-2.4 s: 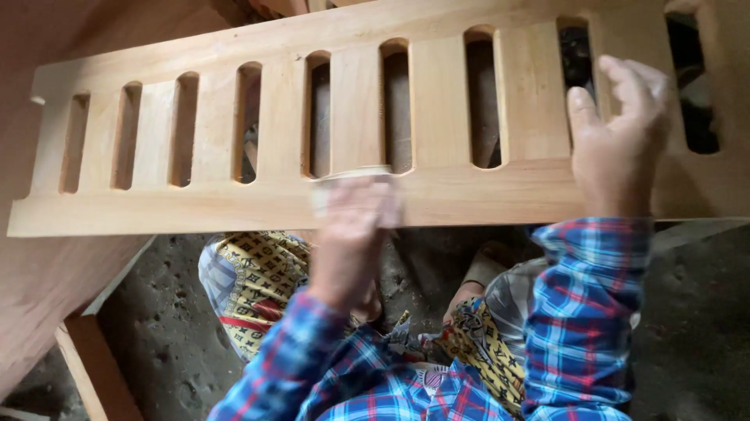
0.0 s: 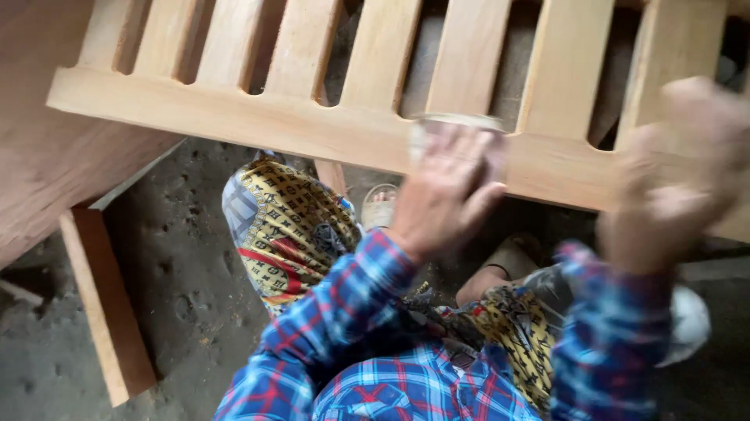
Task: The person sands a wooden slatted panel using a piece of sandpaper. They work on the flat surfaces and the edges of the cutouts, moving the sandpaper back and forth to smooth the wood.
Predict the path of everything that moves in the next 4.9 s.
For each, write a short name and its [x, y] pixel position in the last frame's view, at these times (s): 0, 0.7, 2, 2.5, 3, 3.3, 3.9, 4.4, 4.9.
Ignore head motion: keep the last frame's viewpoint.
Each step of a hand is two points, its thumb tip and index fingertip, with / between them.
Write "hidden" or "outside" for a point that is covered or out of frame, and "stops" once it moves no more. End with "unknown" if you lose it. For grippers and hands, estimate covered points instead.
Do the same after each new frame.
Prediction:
folded piece of sandpaper: [457, 150] [652, 162] [546, 179] outside outside [665, 176] outside [665, 189] [522, 181]
left hand: [500, 191]/[489, 135] [428, 109]/[428, 55] [439, 107]/[440, 73] [441, 106]/[440, 72] [440, 110]/[442, 78] [438, 108]/[439, 78] [439, 109]/[440, 82] [434, 110]/[438, 87] [434, 109]/[438, 92]
right hand: [649, 124]/[681, 92] [593, 184]/[624, 161] [489, 202]/[507, 161] outside outside [639, 166]/[646, 158] outside [632, 184]/[628, 183] [487, 203]/[495, 175]

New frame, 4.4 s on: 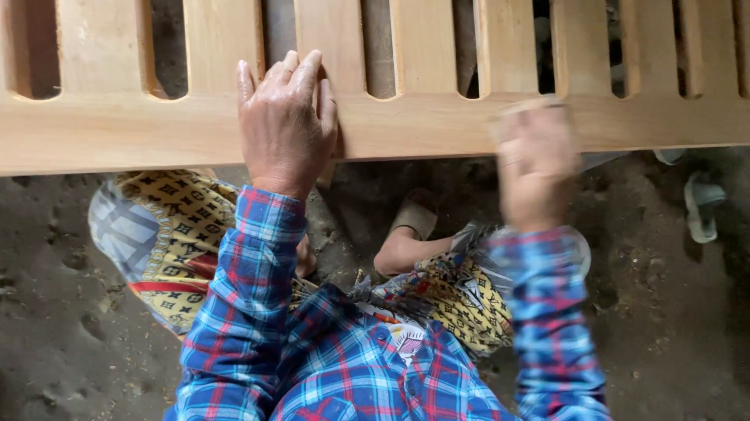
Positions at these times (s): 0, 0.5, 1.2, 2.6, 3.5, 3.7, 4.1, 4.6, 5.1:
folded piece of sandpaper: [531, 122] [424, 140] [417, 131] [640, 114] [560, 116] [396, 141] [638, 115] [393, 153] [394, 121]
left hand: [321, 83]/[318, 57] [321, 83]/[321, 62] [322, 79]/[324, 66] [326, 79]/[328, 65] [323, 79]/[325, 65] [324, 79]/[326, 70] [335, 86]/[333, 68] [354, 90]/[338, 57] [390, 150]/[398, 76]
right hand: [507, 122]/[504, 123] [399, 169]/[397, 140] [417, 160]/[425, 121] [613, 123]/[621, 101] [535, 129]/[532, 107] [369, 177]/[362, 150] [629, 126]/[627, 105] [386, 182]/[369, 156] [399, 136]/[401, 101]

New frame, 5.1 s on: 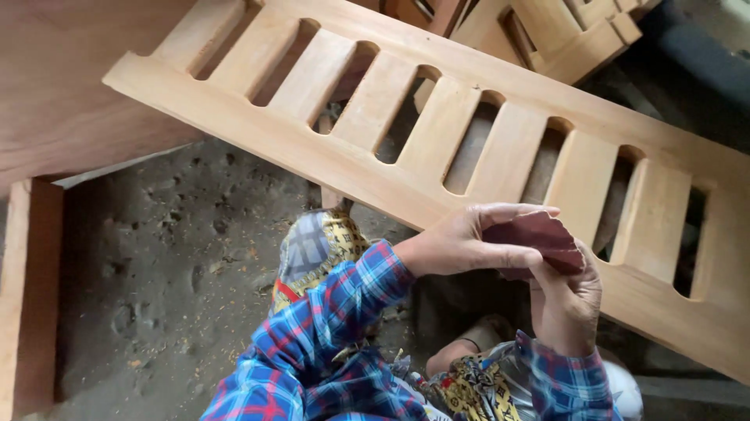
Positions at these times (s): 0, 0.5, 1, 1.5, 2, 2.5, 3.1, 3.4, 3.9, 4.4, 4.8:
folded piece of sandpaper: [537, 242] [400, 142] [405, 170] [461, 172] [492, 112] [506, 118] [483, 195] [524, 108] [581, 162] [557, 235] [605, 159]
left hand: [531, 259]/[556, 214] [428, 147]/[442, 129] [412, 198]/[430, 177] [472, 196]/[482, 186] [507, 125]/[511, 126] [516, 131]/[532, 131] [487, 221]/[510, 208] [550, 125]/[554, 115] [581, 180]/[609, 176] [550, 262]/[589, 259] [610, 191]/[611, 191]
right hand: [532, 255]/[545, 231] [489, 183]/[508, 149] [578, 189]/[596, 173] [610, 184]/[623, 174] [657, 192]/[667, 176] outside outside outside [700, 211]/[705, 200] [674, 211]/[688, 197] [687, 210]/[694, 200]

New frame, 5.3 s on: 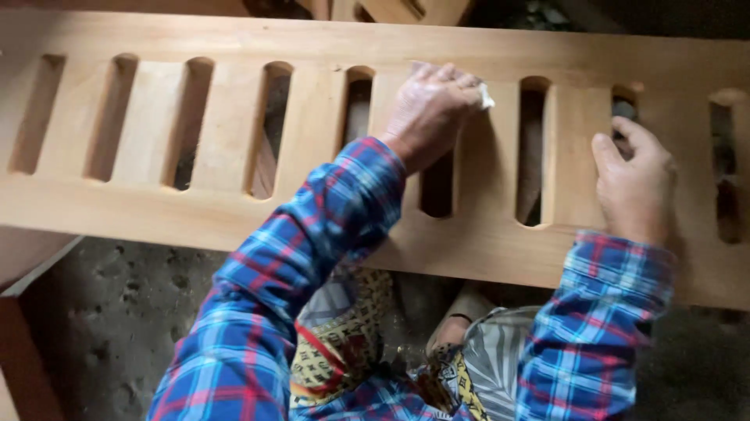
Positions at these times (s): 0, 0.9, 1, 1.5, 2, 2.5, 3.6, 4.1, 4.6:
folded piece of sandpaper: [455, 87] [310, 85] [310, 100] [302, 158] [302, 144] [293, 107] [303, 73] [283, 228] [302, 73]
left hand: [473, 101]/[471, 106] [345, 96]/[346, 85] [329, 116]/[342, 92] [321, 178]/[338, 155] [319, 165]/[336, 141] [318, 119]/[327, 105] [328, 84]/[337, 77] [296, 246]/[314, 222] [314, 89]/[329, 72]
right hand: [601, 138]/[611, 122] [541, 152]/[600, 125] [541, 152]/[596, 126] [540, 156]/[605, 104] [544, 154]/[596, 119] [540, 153]/[598, 105] [541, 154]/[590, 110] [544, 150]/[586, 109] [538, 149]/[591, 111]

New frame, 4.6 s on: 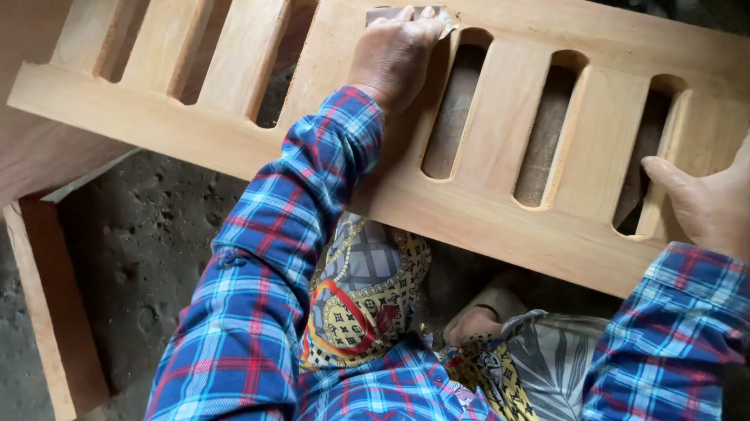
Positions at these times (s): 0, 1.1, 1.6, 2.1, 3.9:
folded piece of sandpaper: [409, 22] [422, 96] [416, 105] [400, 108] [416, 52]
left hand: [417, 42]/[437, 26] [423, 111]/[446, 102] [421, 122]/[445, 115] [409, 128]/[436, 102] [424, 63]/[447, 41]
right hand: [651, 153]/[730, 122] [653, 153]/[719, 128] [657, 154]/[683, 145] [648, 152]/[714, 128] [648, 152]/[723, 116]

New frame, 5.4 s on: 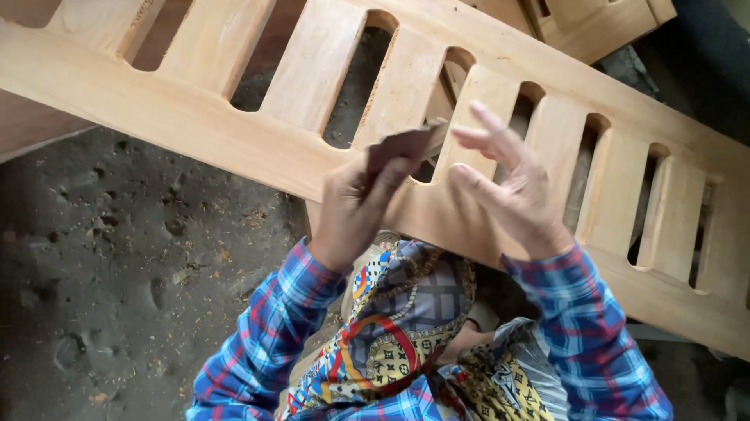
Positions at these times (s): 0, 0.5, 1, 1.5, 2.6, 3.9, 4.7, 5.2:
folded piece of sandpaper: [404, 152] [510, 133] [487, 81] [436, 186] [449, 180] [443, 71] [473, 142] [478, 135]
left hand: [413, 158]/[421, 152] [364, 114]/[344, 79] [367, 133]/[354, 110] [357, 143]/[367, 105] [409, 221]/[396, 164] [326, 132]/[305, 73] [447, 110]/[434, 43] [433, 148]/[439, 101]
right hand: [447, 178]/[462, 119] [510, 155]/[505, 138] [476, 106]/[467, 88] [432, 210]/[422, 189] [445, 202]/[435, 178] [444, 99]/[433, 77] [477, 167]/[469, 141] [479, 165]/[477, 139]

